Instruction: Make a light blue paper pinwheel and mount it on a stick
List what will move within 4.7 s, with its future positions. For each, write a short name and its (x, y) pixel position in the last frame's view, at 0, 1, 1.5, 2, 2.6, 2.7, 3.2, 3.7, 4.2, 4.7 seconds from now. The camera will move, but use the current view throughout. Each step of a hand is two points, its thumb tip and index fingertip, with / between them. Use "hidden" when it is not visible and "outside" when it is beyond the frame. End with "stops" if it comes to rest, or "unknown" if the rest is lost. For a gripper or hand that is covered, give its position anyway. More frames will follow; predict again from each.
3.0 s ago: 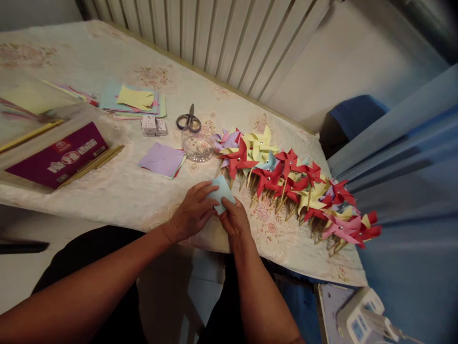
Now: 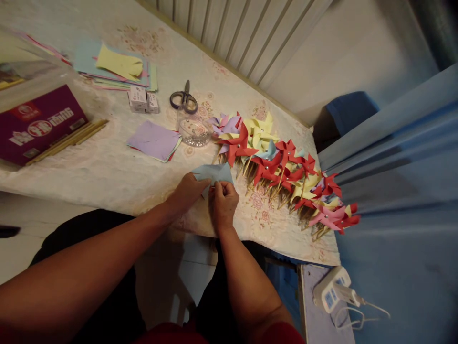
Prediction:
light blue pinwheel paper: (215, 177) (211, 173) (213, 185) (217, 183) (206, 163) (204, 161) stops
left hand: (213, 181)/(210, 186) (209, 180)/(205, 183) (205, 191)/(204, 192) (212, 188)/(213, 185) (205, 171)/(208, 174) (205, 171)/(207, 173) (203, 168)/(203, 173) stops
right hand: (218, 182)/(214, 188) (215, 185)/(214, 186) (216, 186)/(216, 184) (215, 184)/(217, 180) (208, 165)/(213, 159) (206, 164)/(211, 158) (204, 164)/(208, 161) stops

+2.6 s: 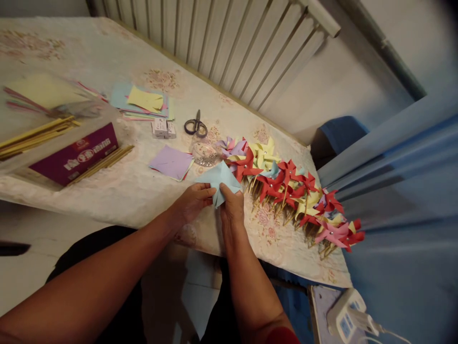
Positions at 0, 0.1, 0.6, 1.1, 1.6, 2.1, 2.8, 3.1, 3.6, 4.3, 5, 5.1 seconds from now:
light blue pinwheel paper: (219, 182) (217, 180) (215, 181) (214, 180) (212, 181) (214, 181) (206, 175) (209, 177) (213, 177) (213, 180) stops
left hand: (219, 190)/(221, 192) (219, 189)/(220, 191) (217, 186)/(216, 190) (217, 184)/(213, 190) (214, 185)/(211, 188) (216, 186)/(213, 190) (207, 178)/(204, 180) (211, 183)/(206, 186) (214, 184)/(206, 189) (213, 184)/(206, 191) (210, 182)/(209, 188) (211, 184)/(209, 189)
right hand: (220, 183)/(224, 178) (219, 182)/(222, 176) (217, 183)/(219, 180) (218, 183)/(219, 181) (214, 184)/(216, 181) (217, 184)/(217, 181) (211, 195)/(208, 189) (211, 190)/(208, 193) (215, 188)/(213, 193) (215, 188)/(214, 193) (233, 184)/(236, 183) (230, 183)/(232, 184)

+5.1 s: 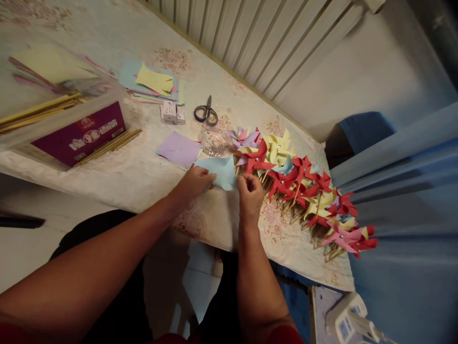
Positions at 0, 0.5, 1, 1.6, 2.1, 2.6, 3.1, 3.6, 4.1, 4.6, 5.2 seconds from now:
light blue pinwheel paper: (219, 172) (225, 185) (233, 179) (231, 178) (229, 178) (222, 172) (219, 168) (225, 171) stops
left hand: (219, 176)/(217, 180) (223, 189)/(220, 190) (223, 178)/(220, 180) (229, 181)/(228, 184) (228, 181)/(228, 182) (219, 172)/(220, 174) (217, 170)/(215, 171) (224, 175)/(220, 180) stops
right hand: (240, 176)/(241, 177) (222, 186)/(221, 184) (228, 181)/(230, 177) (227, 180)/(229, 175) (224, 180)/(226, 179) (236, 181)/(236, 180) (219, 184)/(217, 182) (225, 180)/(224, 186) stops

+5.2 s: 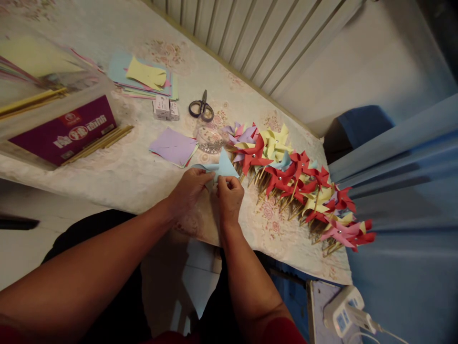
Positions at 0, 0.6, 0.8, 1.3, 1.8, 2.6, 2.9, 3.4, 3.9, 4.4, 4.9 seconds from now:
light blue pinwheel paper: (221, 169) (222, 183) (223, 186) (223, 183) (226, 177) (216, 174) (211, 169) (211, 168) (216, 170) stops
left hand: (218, 175)/(215, 179) (220, 187)/(217, 186) (220, 190)/(217, 189) (220, 185)/(215, 186) (224, 183)/(225, 186) (218, 172)/(217, 174) (211, 167)/(209, 170) (211, 168)/(207, 169) (217, 173)/(214, 175) stops
right hand: (220, 177)/(218, 184) (223, 182)/(221, 181) (218, 185)/(219, 185) (219, 184)/(222, 183) (227, 177)/(229, 177) (231, 177)/(231, 177) (233, 181)/(233, 176) (217, 184)/(211, 182) (220, 178)/(219, 184) stops

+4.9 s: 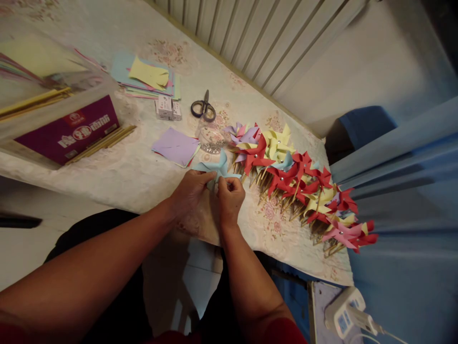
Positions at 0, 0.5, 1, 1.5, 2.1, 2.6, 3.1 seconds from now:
right hand: (222, 178)/(222, 185) (222, 179)/(222, 186) (221, 177)/(221, 184) (220, 178)/(220, 184) (220, 177)/(220, 184) (237, 174)/(240, 172) (240, 176)/(235, 179)

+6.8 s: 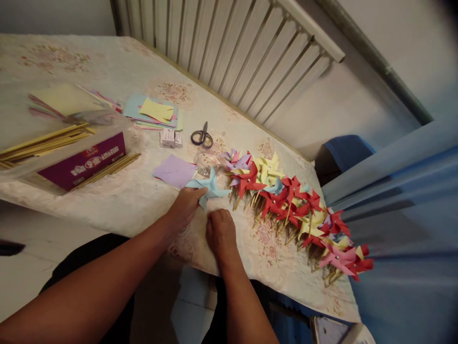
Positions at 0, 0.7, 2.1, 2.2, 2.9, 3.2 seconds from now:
small metal pin: hidden hidden hidden hidden (212, 222) (218, 205)
left hand: (211, 189)/(210, 190) (214, 190)/(210, 190) (216, 194)/(211, 198) (216, 194)/(210, 199) (216, 194)/(213, 195) (219, 199)/(214, 201)
right hand: (212, 219)/(207, 221) (217, 216)/(211, 218) (219, 218)/(215, 219) (218, 218)/(215, 219) (216, 218)/(212, 222) (222, 204)/(218, 209)

